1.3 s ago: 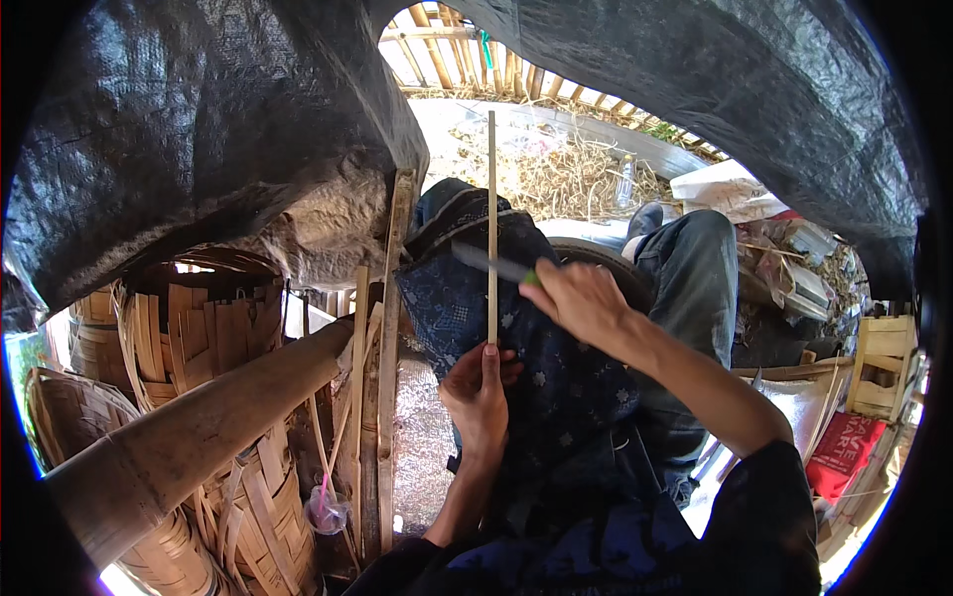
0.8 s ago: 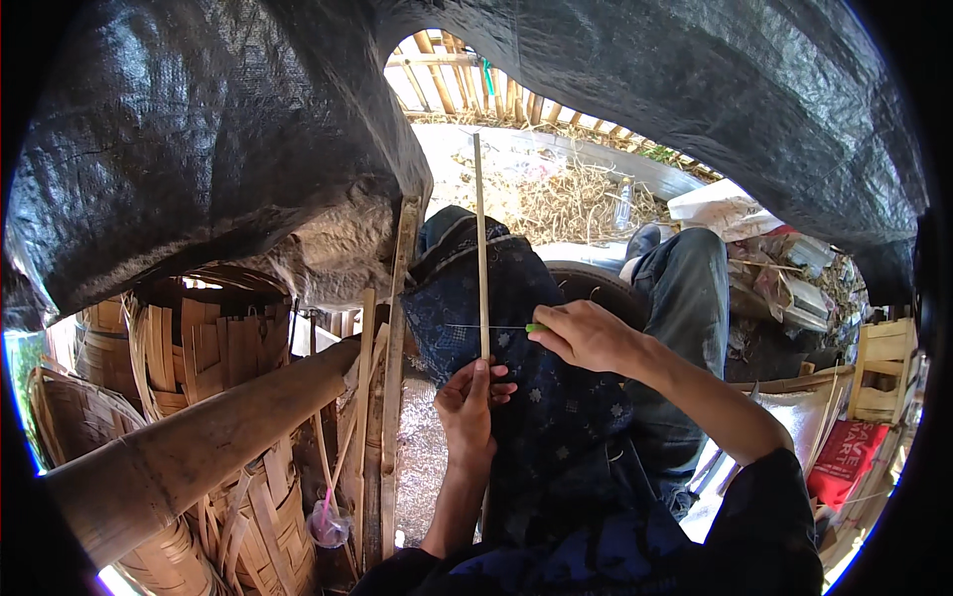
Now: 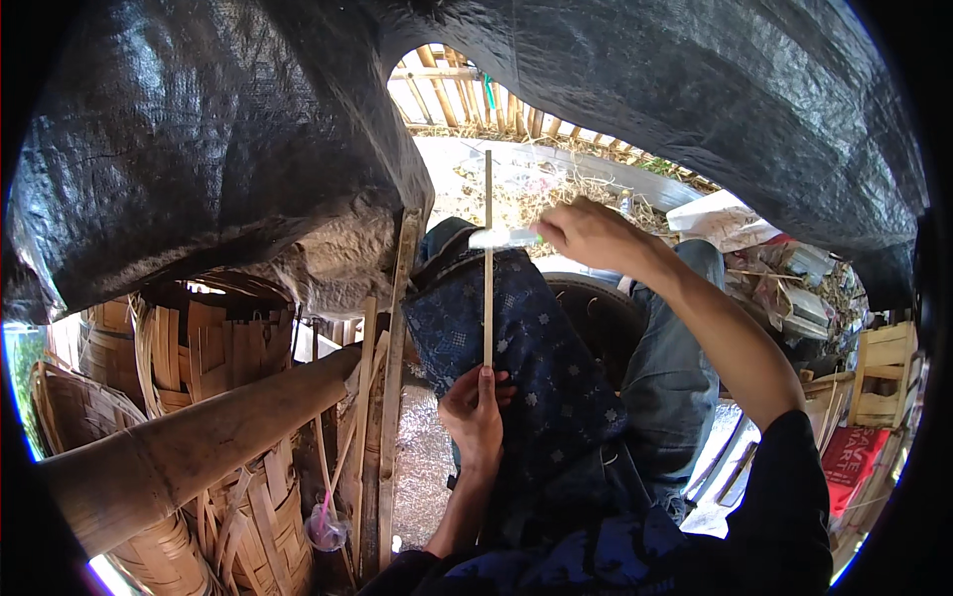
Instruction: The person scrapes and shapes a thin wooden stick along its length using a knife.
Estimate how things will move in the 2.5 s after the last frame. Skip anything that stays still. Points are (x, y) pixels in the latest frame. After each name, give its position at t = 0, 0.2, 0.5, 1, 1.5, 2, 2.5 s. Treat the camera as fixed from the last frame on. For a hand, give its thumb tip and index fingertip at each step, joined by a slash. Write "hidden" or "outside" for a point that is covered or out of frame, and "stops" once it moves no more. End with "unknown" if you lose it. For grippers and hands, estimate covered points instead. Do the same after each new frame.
thin bamboo stick: (488, 302) (495, 300) (495, 300) (495, 299) (488, 301) (474, 317) (469, 328)
green-handled knife: (529, 235) (535, 207) (534, 218) (538, 242) (525, 333) (508, 334) (488, 298)
right hand: (535, 218)/(551, 220) (540, 214)/(561, 219) (542, 231)/(561, 235) (548, 247)/(571, 250) (538, 339)/(549, 319) (518, 347)/(544, 338) (497, 305)/(527, 308)

